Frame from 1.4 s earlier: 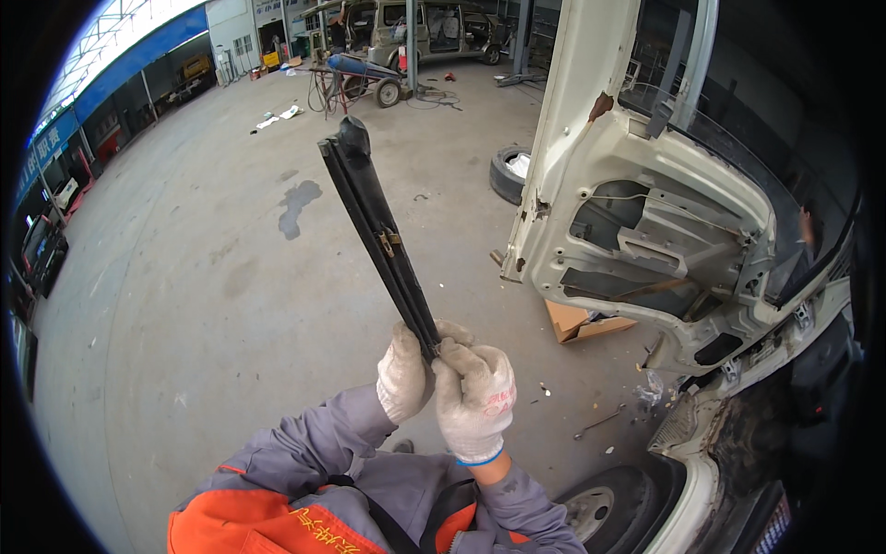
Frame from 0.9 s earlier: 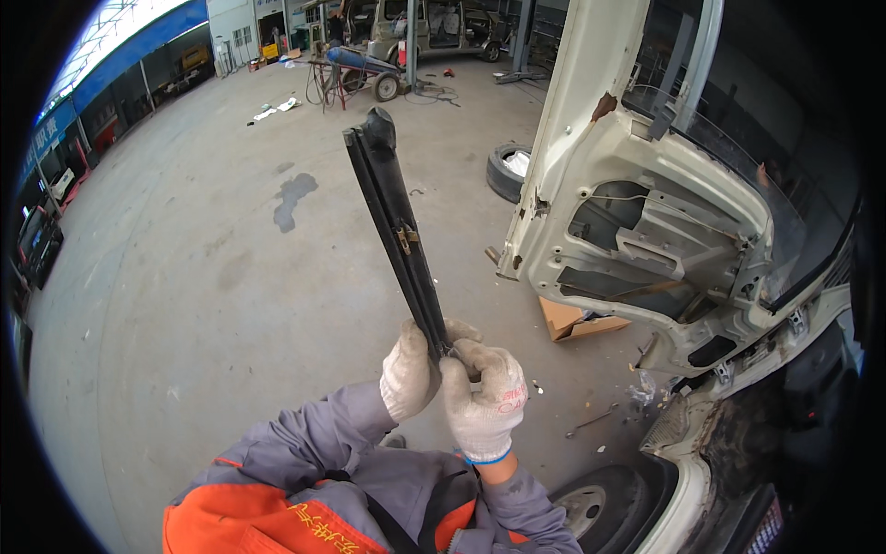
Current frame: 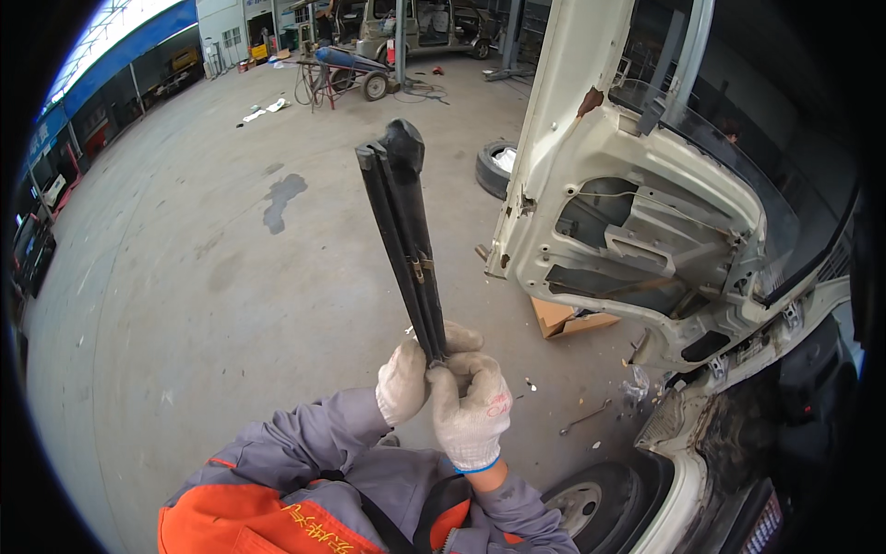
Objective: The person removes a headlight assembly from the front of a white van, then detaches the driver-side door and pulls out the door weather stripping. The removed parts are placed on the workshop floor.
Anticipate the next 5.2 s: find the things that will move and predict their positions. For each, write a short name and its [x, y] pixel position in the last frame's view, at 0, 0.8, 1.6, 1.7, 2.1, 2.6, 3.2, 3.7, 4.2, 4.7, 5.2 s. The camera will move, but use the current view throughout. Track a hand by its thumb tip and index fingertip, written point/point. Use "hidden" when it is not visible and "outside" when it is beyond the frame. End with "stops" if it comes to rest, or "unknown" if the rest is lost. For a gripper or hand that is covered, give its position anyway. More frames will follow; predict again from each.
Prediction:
black rubber weather strip: [432, 325] [427, 325] [427, 341] [426, 343] [429, 352] [412, 356] [416, 356] [422, 350] [397, 356] [441, 408] [555, 486]
left hand: [402, 339]/[471, 346] [435, 352]/[455, 346] [406, 354]/[462, 360] [409, 358]/[466, 363] [413, 374]/[472, 375] [398, 378]/[460, 378] [393, 362]/[451, 397] [405, 361]/[449, 396] [397, 347]/[429, 364] [387, 270]/[389, 303] [427, 337]/[428, 360]
right hand: [436, 368]/[451, 371] [441, 378]/[455, 359] [440, 389]/[451, 392] [441, 391]/[452, 394] [439, 399]/[450, 396] [430, 403]/[441, 402] [483, 392]/[494, 407] [481, 400]/[482, 399] [467, 465]/[466, 465] [529, 477]/[551, 461] [581, 525]/[618, 522]

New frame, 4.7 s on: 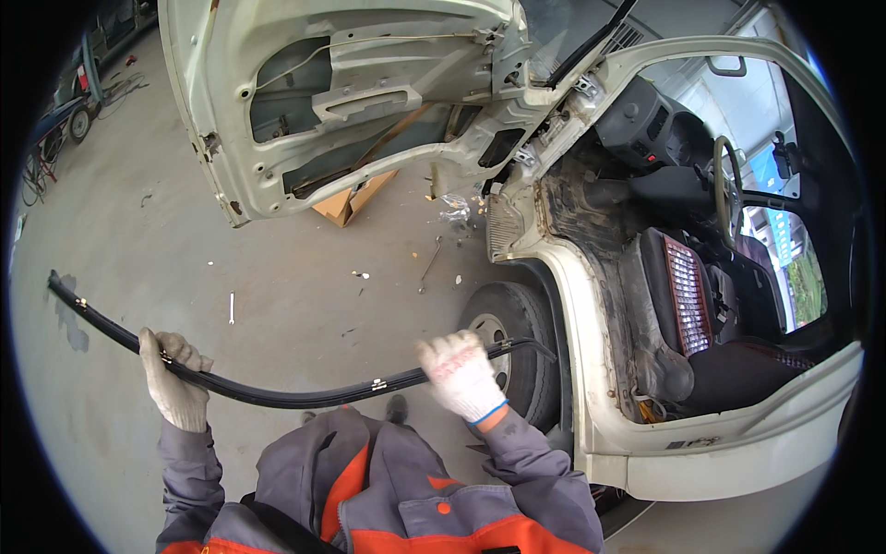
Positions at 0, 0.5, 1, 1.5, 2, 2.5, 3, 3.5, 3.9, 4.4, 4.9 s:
black rubber weather strip: [291, 400] [449, 375] [645, 345] [738, 325] [714, 280] [710, 301] [697, 299] [729, 293] [756, 282] [744, 289] [744, 293]
left hand: [144, 327]/[171, 352] [234, 332]/[254, 349] [259, 356]/[270, 367] [336, 333]/[340, 339] [425, 274]/[422, 280] [549, 246]/[545, 251] [558, 242]/[554, 249] [627, 255]/[624, 257] [672, 287]/[671, 284] [666, 284]/[670, 280] [661, 283]/[669, 280]
right hand: [422, 380]/[425, 353] [506, 390]/[537, 367] [596, 432]/[596, 437] [714, 319]/[708, 323] [724, 272]/[720, 276] [700, 296]/[705, 303] [681, 305]/[679, 315] [719, 301]/[715, 303] [759, 292]/[756, 297] [755, 324]/[756, 325] [741, 334]/[746, 331]

